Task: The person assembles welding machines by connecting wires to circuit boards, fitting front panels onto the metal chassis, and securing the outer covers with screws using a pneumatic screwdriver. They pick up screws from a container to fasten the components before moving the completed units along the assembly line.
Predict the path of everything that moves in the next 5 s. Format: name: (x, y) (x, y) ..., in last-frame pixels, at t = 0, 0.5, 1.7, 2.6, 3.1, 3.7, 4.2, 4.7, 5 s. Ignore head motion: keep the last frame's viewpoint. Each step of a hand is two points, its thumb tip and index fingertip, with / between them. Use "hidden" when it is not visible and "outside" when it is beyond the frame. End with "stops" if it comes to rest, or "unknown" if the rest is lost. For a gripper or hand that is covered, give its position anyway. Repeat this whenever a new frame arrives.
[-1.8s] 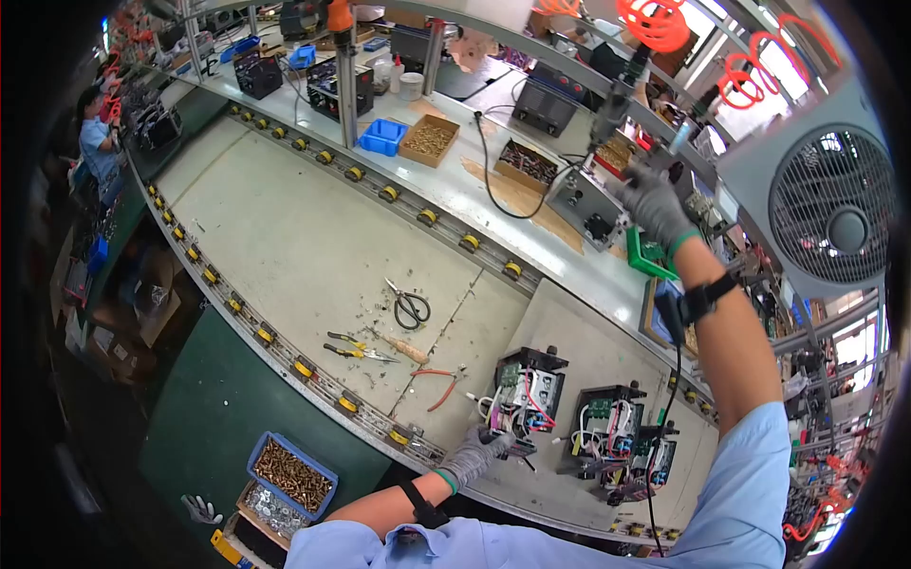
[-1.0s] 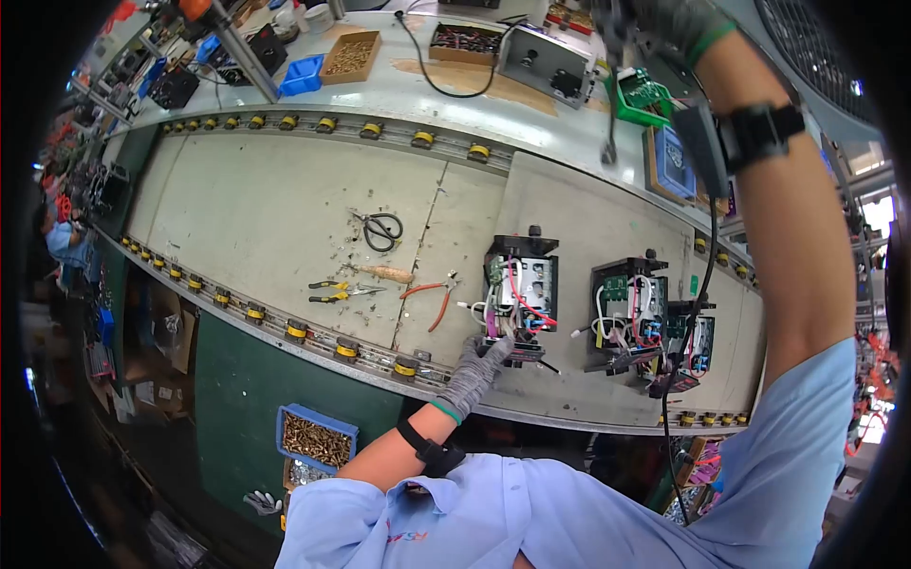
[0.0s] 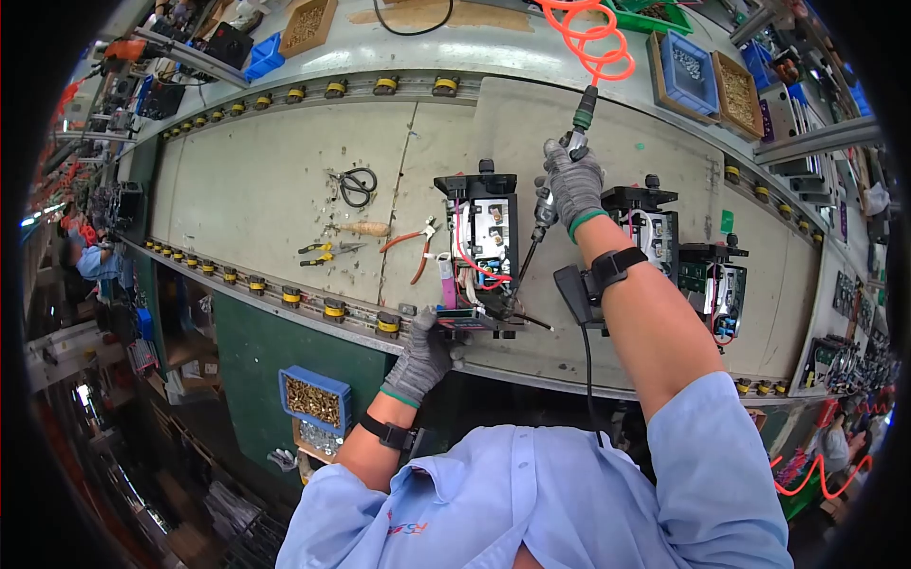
pneumatic screwdriver with orange coiled hose: (557, 186) (552, 191) (553, 182) (695, 273) (677, 281) (699, 237) (683, 218) (671, 207) (655, 217)
open black welding machine with front panel: (645, 242) (645, 242) (645, 242) (620, 249) (589, 249) (586, 251) (585, 252) (589, 260) (590, 262)
left hand: (426, 307)/(465, 313) (423, 308)/(466, 308) (427, 305)/(470, 307) (658, 260)/(632, 250) (629, 256)/(599, 253) (611, 309)/(593, 317) (579, 317)/(580, 320) (567, 312)/(582, 320) (563, 314)/(582, 320)
right hand: (547, 144)/(557, 149) (543, 153)/(550, 158) (544, 145)/(554, 145) (691, 250)/(688, 260) (675, 257)/(669, 266) (698, 217)/(695, 210) (681, 186)/(682, 188) (673, 172)/(674, 177) (654, 184)/(657, 188)

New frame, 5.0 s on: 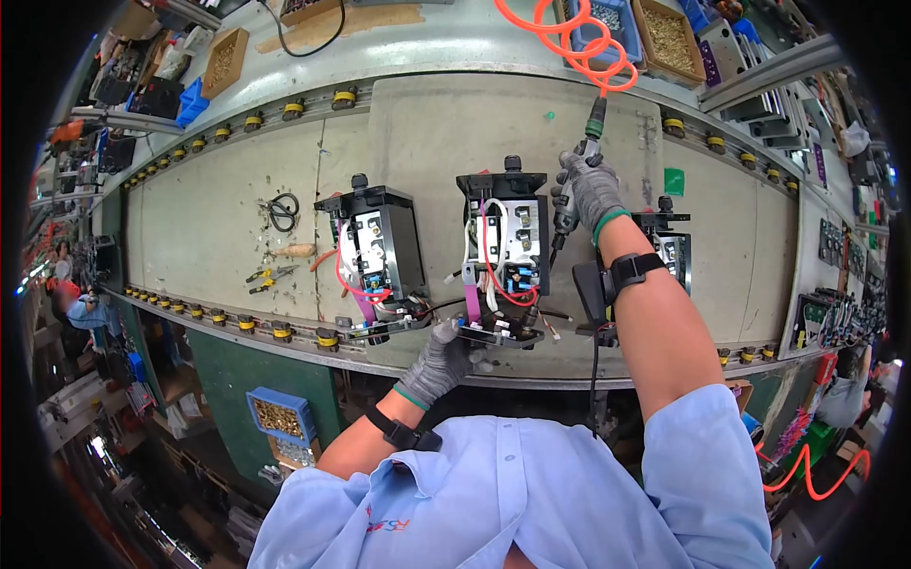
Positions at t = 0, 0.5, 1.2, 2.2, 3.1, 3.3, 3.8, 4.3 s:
pneumatic screwdriver with orange coiled hose: (572, 191) (563, 185) (563, 192) (566, 196) (573, 207) (573, 212) (573, 212) (569, 186)
left hand: (453, 319)/(489, 318) (454, 321)/(491, 320) (460, 331)/(456, 313) (434, 321)/(478, 326) (428, 319)/(475, 338) (426, 318)/(474, 336) (425, 319)/(476, 331) (438, 328)/(483, 332)
right hand: (561, 155)/(569, 159) (553, 157)/(558, 162) (553, 162)/(558, 168) (563, 165)/(568, 171) (557, 186)/(565, 191) (558, 189)/(565, 195) (557, 187)/(566, 194) (554, 154)/(562, 160)

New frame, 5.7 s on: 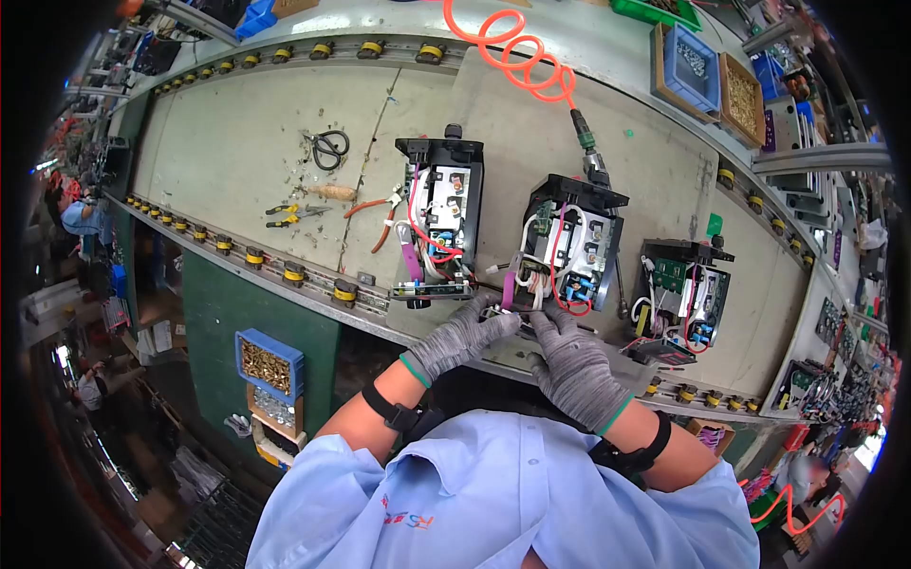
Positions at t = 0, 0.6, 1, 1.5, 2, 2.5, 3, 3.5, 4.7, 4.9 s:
open black welding machine with front panel: (564, 256) (585, 267) (585, 267) (600, 274) (572, 265) (570, 266) (582, 274) (590, 279) (558, 269) (558, 269)
left hand: (518, 323)/(506, 306) (545, 323)/(524, 302) (540, 327)/(513, 309) (557, 334)/(530, 307) (505, 322)/(490, 307) (501, 314)/(496, 311) (506, 310)/(494, 301) (537, 323)/(532, 320) (441, 352)/(431, 331) (403, 330)/(393, 314)
right hand: (541, 361)/(539, 315) (557, 383)/(557, 336) (553, 398)/(557, 339) (554, 402)/(558, 342) (550, 401)/(555, 342) (549, 398)/(557, 339) (551, 394)/(560, 338) (542, 363)/(548, 333) (590, 203)/(596, 175) (591, 208)/(597, 165)

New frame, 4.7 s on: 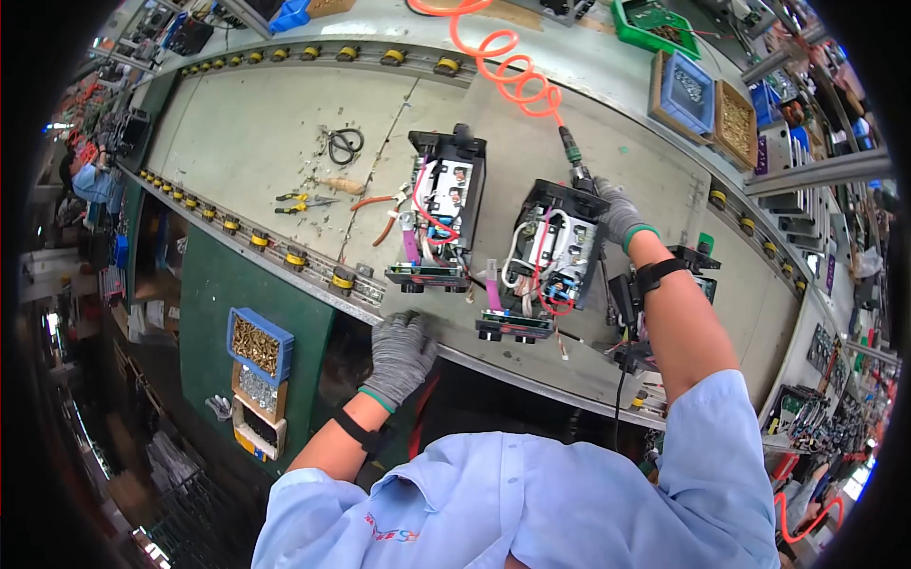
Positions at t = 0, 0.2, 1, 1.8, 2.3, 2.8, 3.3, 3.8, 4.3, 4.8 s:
pneumatic screwdriver with orange coiled hose: (587, 189) (588, 188) (738, 115) (719, 319) (706, 309) (688, 308) (714, 318) (693, 315) (678, 319) (664, 320)
open black welding machine with green circuit board: (680, 299) (680, 299) (680, 299) (671, 307) (658, 304) (641, 298) (638, 311) (627, 319) (626, 323) (626, 328)
left hand: (431, 342)/(423, 320) (396, 316)/(388, 300) (443, 315)/(447, 289) (653, 359)/(621, 355) (645, 345)/(610, 337) (627, 347)/(603, 334) (606, 352)/(598, 360) (585, 355)/(579, 367) (580, 346)/(577, 364) (576, 347)/(579, 374)
right hand: (584, 212)/(591, 187) (585, 216)/(593, 178) (722, 111)/(706, 87) (707, 310)/(709, 302) (694, 305)/(694, 299) (678, 298)/(679, 291) (731, 288)/(724, 287) (715, 291)/(708, 291) (701, 293)/(695, 293) (681, 296)/(675, 300)

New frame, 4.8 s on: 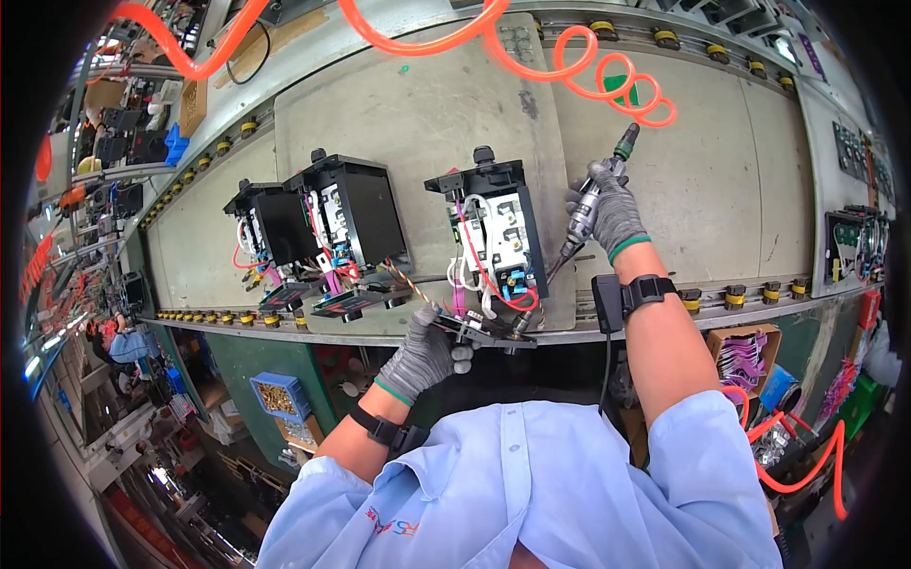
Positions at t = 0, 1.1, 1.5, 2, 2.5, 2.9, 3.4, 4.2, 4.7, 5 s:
pneumatic screwdriver with orange coiled hose: (591, 203) (587, 208) (586, 175) (318, 238) (64, 192) hidden hidden hidden hidden hidden
open black welding machine with green circuit board: (494, 249) (488, 255) (489, 257) (479, 261) (479, 261) (479, 261) (479, 261) (476, 253) (482, 251) (488, 251)
left hand: (429, 300)/(471, 322) (422, 296)/(466, 309) (435, 309)/(470, 314) (306, 364)/(359, 377) (230, 366)/(241, 370) (238, 384)/(251, 386) (233, 370)/(249, 369) (423, 337)/(422, 327) (402, 315)/(403, 300) (417, 332)/(408, 327)
right hand: (591, 165)/(594, 173) (581, 174)/(590, 177) (569, 142)/(580, 141) (241, 245)/(313, 147) (62, 200)/(64, 173) unknown

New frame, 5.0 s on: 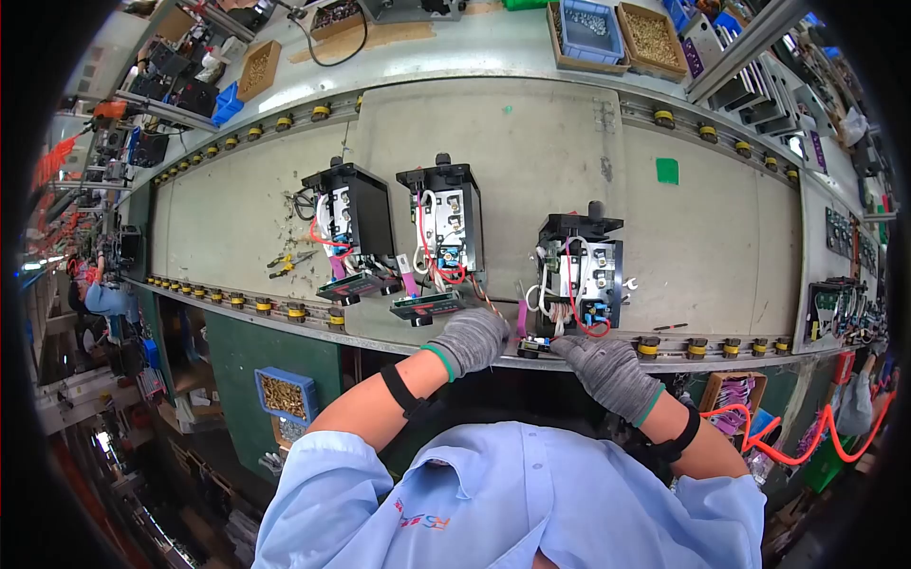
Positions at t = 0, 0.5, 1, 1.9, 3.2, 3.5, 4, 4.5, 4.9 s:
left hand: (503, 343)/(492, 339) (572, 322)/(571, 310) (546, 325)/(523, 318) (575, 338)/(557, 319) (590, 366)/(573, 353) (590, 356)/(577, 351) (539, 368)/(526, 368) (595, 357)/(574, 360) (551, 351)/(536, 358)
right hand: (578, 359)/(558, 343) (572, 358)/(563, 327) (579, 378)/(569, 344) (586, 346)/(585, 339) (601, 355)/(593, 337) (599, 358)/(596, 346) (609, 362)/(604, 356) (596, 366)/(595, 357) (597, 345)/(599, 338)

